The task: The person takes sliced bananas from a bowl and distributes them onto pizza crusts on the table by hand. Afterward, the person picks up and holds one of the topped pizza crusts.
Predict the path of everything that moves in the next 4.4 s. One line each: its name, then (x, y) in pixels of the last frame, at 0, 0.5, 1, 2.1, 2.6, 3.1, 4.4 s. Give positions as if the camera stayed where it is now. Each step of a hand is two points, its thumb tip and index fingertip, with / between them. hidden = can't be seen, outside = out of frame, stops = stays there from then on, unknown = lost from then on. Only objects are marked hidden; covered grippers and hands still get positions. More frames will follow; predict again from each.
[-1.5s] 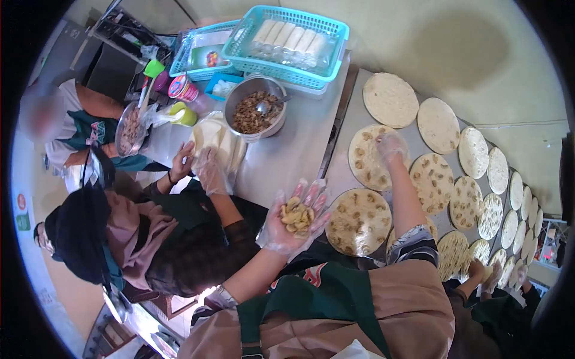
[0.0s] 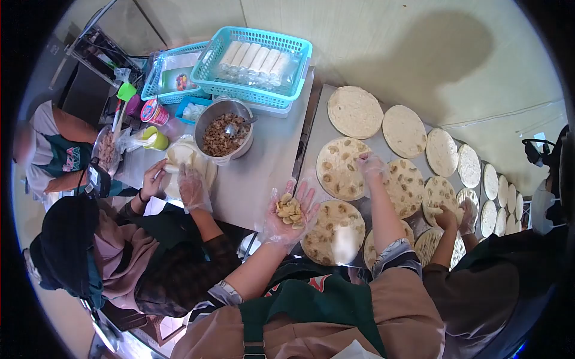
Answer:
handful of banana slices: (288, 211) (307, 201) (319, 199) (298, 207) (285, 209) (290, 209) (296, 204)
left hand: (277, 193)/(292, 181) (294, 183)/(310, 170) (311, 185)/(327, 171) (285, 191)/(300, 180) (272, 192)/(287, 179) (276, 191)/(295, 177) (284, 190)/(299, 178)
right hand: (359, 159)/(362, 157) (349, 179)/(348, 171) (332, 211)/(334, 204) (362, 173)/(363, 170) (362, 170)/(365, 169) (349, 167)/(350, 166) (353, 183)/(355, 177)

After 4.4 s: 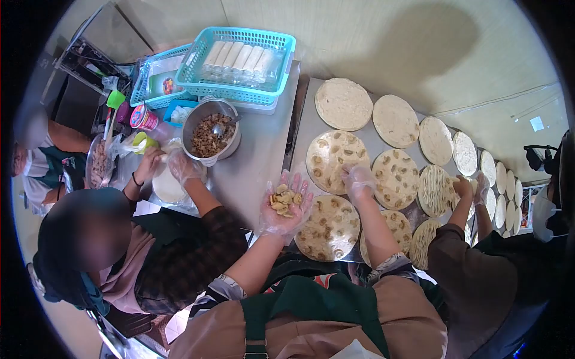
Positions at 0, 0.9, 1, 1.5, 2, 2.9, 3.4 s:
handful of banana slices: (284, 200) (289, 197) (288, 199) (275, 210) (268, 212) (272, 220) (263, 241)
left hand: (271, 186)/(286, 173) (274, 183)/(295, 169) (276, 186)/(296, 172) (260, 197)/(278, 184) (256, 201)/(270, 186) (263, 207)/(273, 207) (263, 223)/(268, 228)
right hand: (344, 176)/(346, 169) (293, 222)/(295, 213) (293, 222)/(295, 214) (334, 169)/(338, 168) (328, 162)/(334, 162) (335, 240)/(335, 238) (346, 262)/(333, 256)

